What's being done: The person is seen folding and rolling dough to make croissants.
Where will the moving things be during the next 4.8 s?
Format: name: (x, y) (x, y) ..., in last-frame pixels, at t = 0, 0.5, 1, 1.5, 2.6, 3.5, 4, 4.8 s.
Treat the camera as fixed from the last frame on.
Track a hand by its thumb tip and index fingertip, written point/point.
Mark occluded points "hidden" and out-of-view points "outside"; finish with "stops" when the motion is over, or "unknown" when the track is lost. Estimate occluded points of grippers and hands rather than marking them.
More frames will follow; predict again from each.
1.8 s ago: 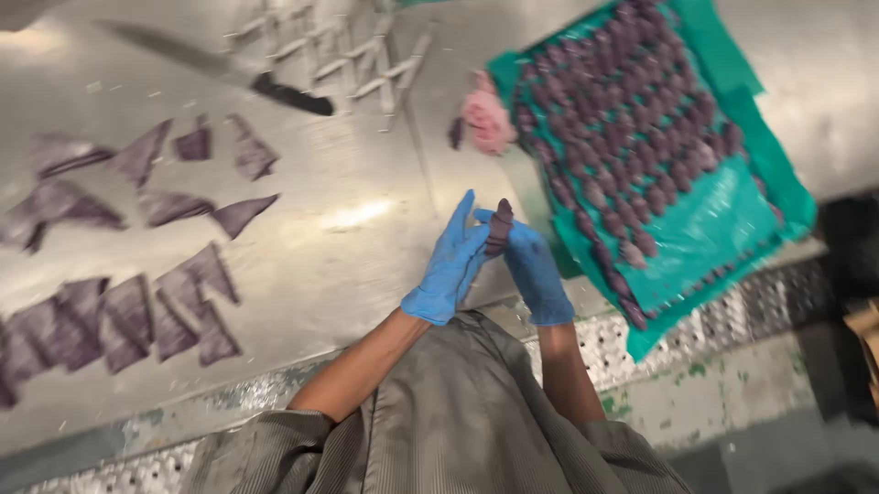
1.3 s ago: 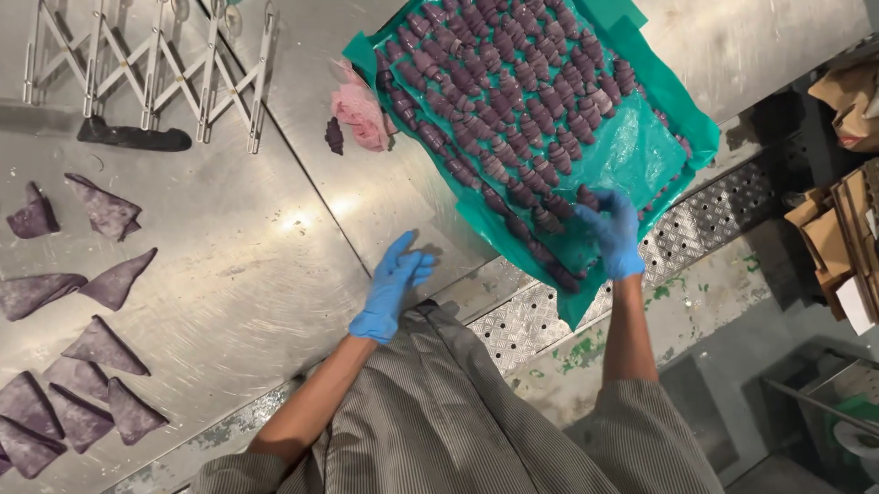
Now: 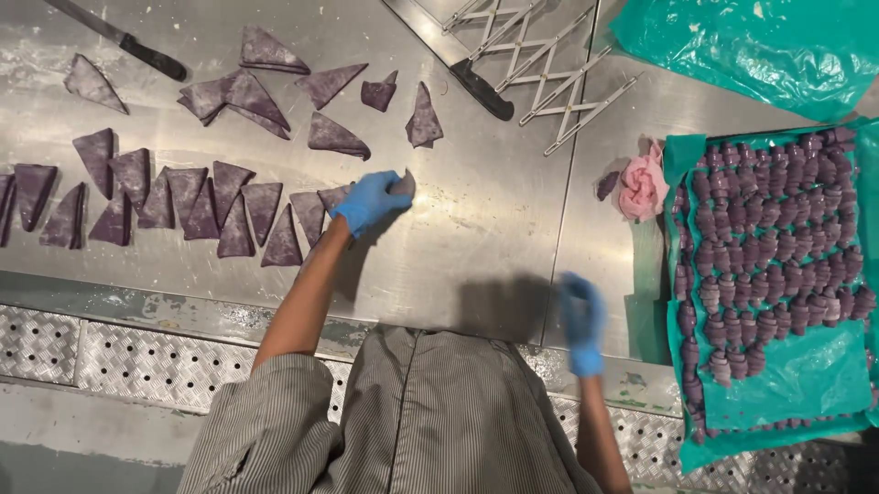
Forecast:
purple dough piece: (402, 187) (478, 256) (462, 256) (458, 251) (460, 203) (458, 215) (452, 228) (453, 226)
left hand: (408, 201)/(399, 191) (482, 280)/(484, 260) (449, 288)/(434, 281) (471, 321)/(461, 275) (482, 315)/(469, 266) (463, 305)/(461, 266) (429, 270)/(430, 256) (441, 253)/(436, 240)
right hand: (562, 290)/(566, 278) (481, 241)/(467, 241) (466, 242)/(457, 239) (463, 242)/(454, 240) (467, 111)/(457, 115) (477, 235)/(480, 217) (465, 275)/(464, 260) (458, 255)/(463, 248)

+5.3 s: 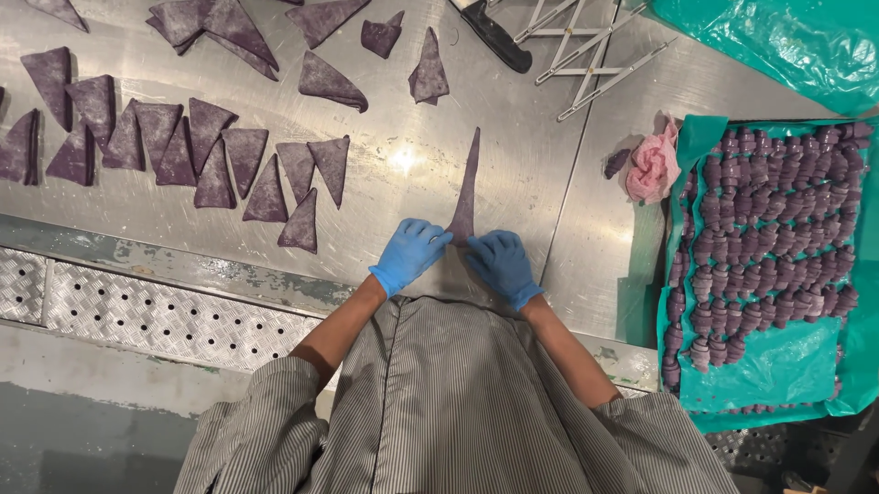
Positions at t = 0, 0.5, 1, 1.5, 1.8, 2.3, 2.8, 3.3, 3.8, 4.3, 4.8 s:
purple dough piece: (464, 210) (464, 207) (465, 203) (464, 202) (466, 202) (462, 205) (464, 207) (477, 204) (501, 221) (516, 225) (518, 230)
left hand: (442, 250)/(450, 235) (454, 240)/(450, 233) (456, 232)/(454, 216) (457, 233)/(457, 219) (459, 230)/(462, 216) (459, 226)/(460, 208) (464, 223)/(466, 200) (468, 202)/(475, 196) (491, 227)/(503, 220) (506, 240)/(517, 221) (509, 241)/(523, 227)
right hand: (470, 259)/(471, 240) (461, 241)/(473, 234) (463, 241)/(464, 230) (464, 233)/(465, 218) (464, 232)/(466, 214) (465, 227)/(466, 212) (466, 222)/(470, 207) (482, 208)/(492, 173) (512, 226)/(516, 183) (525, 237)/(531, 190) (529, 241)/(537, 194)

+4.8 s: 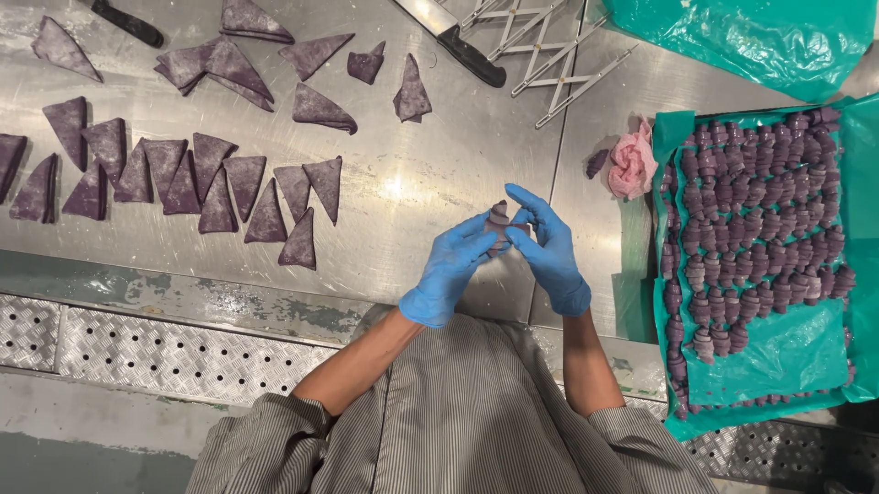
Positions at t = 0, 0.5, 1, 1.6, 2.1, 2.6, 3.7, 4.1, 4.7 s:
purple dough piece: (499, 226) (504, 228) (511, 231) (516, 233) (529, 237) (596, 254) (757, 339) (730, 335) (730, 335)
left hand: (489, 236)/(503, 222) (495, 240)/(506, 216) (498, 240)/(507, 210) (502, 241)/(514, 220) (512, 245)/(522, 218) (561, 256)/(577, 241) (523, 242)/(528, 250) (355, 192)/(341, 170) (348, 182)/(327, 186)
right hand: (510, 235)/(512, 190) (513, 237)/(516, 191) (525, 237)/(530, 189) (530, 235)/(537, 190) (541, 236)/(551, 197) (589, 253)/(598, 219) (725, 338)/(728, 336) (730, 350)/(743, 342) (481, 240)/(489, 229)

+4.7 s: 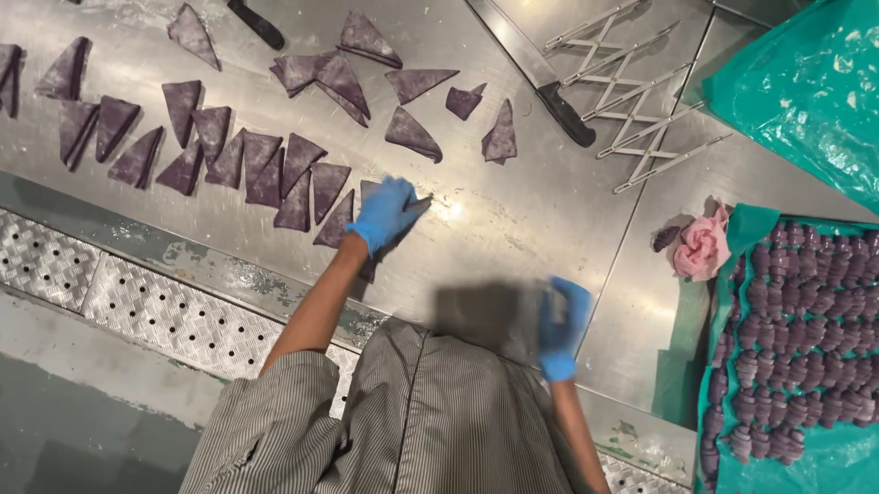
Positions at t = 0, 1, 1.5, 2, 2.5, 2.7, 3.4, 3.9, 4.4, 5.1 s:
purple dough piece: (413, 207) (532, 283) (489, 276) (502, 282) (499, 296) (496, 296) (502, 276) (507, 249) (509, 248) (499, 277)
purple dough piece: (413, 207) (495, 265) (442, 250) (423, 248) stops
left hand: (428, 206)/(406, 204) (498, 282)/(501, 281) (467, 264)/(478, 250) (499, 296)/(490, 268) (494, 317)/(480, 302) (484, 344)/(472, 325) (507, 359)/(499, 308) (508, 356)/(504, 309) (509, 355)/(506, 304) (470, 310)/(468, 298)
right hand: (545, 292)/(556, 283) (541, 292)/(538, 289) (536, 275)/(509, 260) (524, 269)/(497, 265) (507, 279)/(498, 271) (500, 281)/(491, 274) (509, 249)/(499, 246) (527, 169)/(515, 169) (532, 154)/(522, 155) (508, 324)/(506, 308)

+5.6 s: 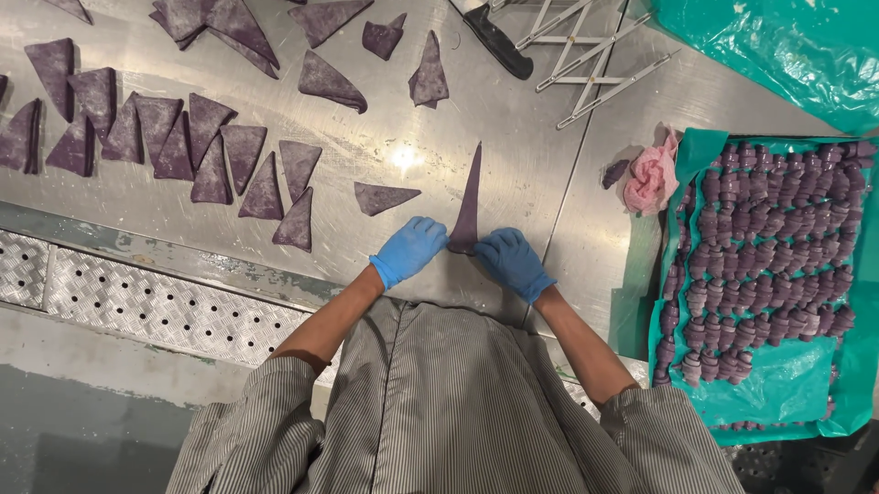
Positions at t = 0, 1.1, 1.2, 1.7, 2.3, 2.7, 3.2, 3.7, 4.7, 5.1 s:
purple dough piece: (467, 218) (467, 213) (466, 212) (466, 207) (464, 205) (466, 203) (465, 198) (467, 195) (472, 186) (492, 192)
left hand: (437, 245)/(441, 237) (449, 254)/(452, 237) (454, 253)/(452, 239) (455, 237)/(452, 229) (454, 243)/(454, 230) (456, 235)/(458, 218) (457, 227)/(458, 213) (459, 222)/(460, 207) (474, 195)/(481, 180) (475, 192)/(486, 191)
right hand: (483, 258)/(478, 246) (474, 258)/(476, 238) (469, 255)/(475, 238) (468, 241)/(475, 235) (467, 241)/(468, 229) (466, 237)/(467, 223) (465, 232)/(467, 212) (470, 224)/(470, 204) (483, 200)/(507, 162) (502, 201)/(503, 164)

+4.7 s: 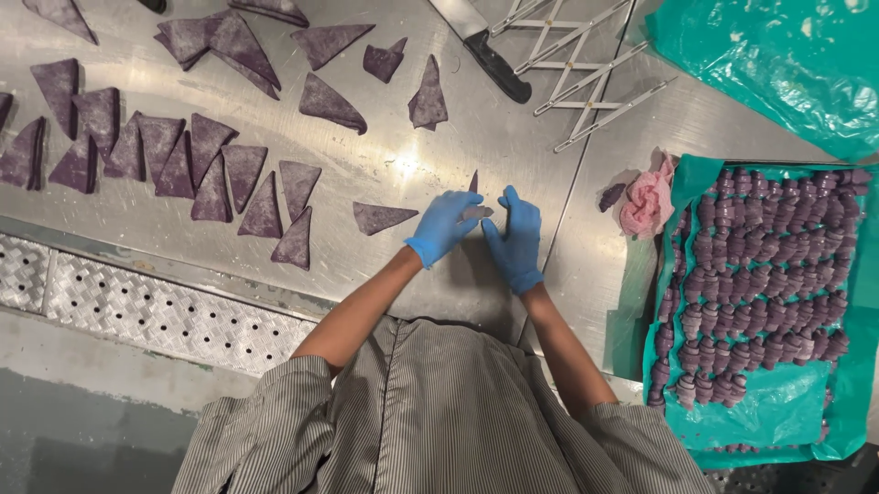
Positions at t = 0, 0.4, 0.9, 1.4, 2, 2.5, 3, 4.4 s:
purple dough piece: (475, 209) (501, 219) (549, 255) (563, 272) (576, 275) (591, 282) (629, 293) (764, 380)
left hand: (477, 218)/(484, 204) (478, 215)/(489, 214) (524, 253)/(534, 236) (536, 261)/(546, 242) (541, 266)/(552, 244) (548, 271)/(556, 241) (566, 272)/(580, 255) (353, 186)/(351, 168)
right hand: (486, 223)/(509, 187) (505, 225)/(506, 190) (543, 250)/(551, 204) (550, 261)/(559, 212) (555, 262)/(568, 215) (568, 267)/(584, 221) (596, 276)/(618, 234) (741, 377)/(750, 378)

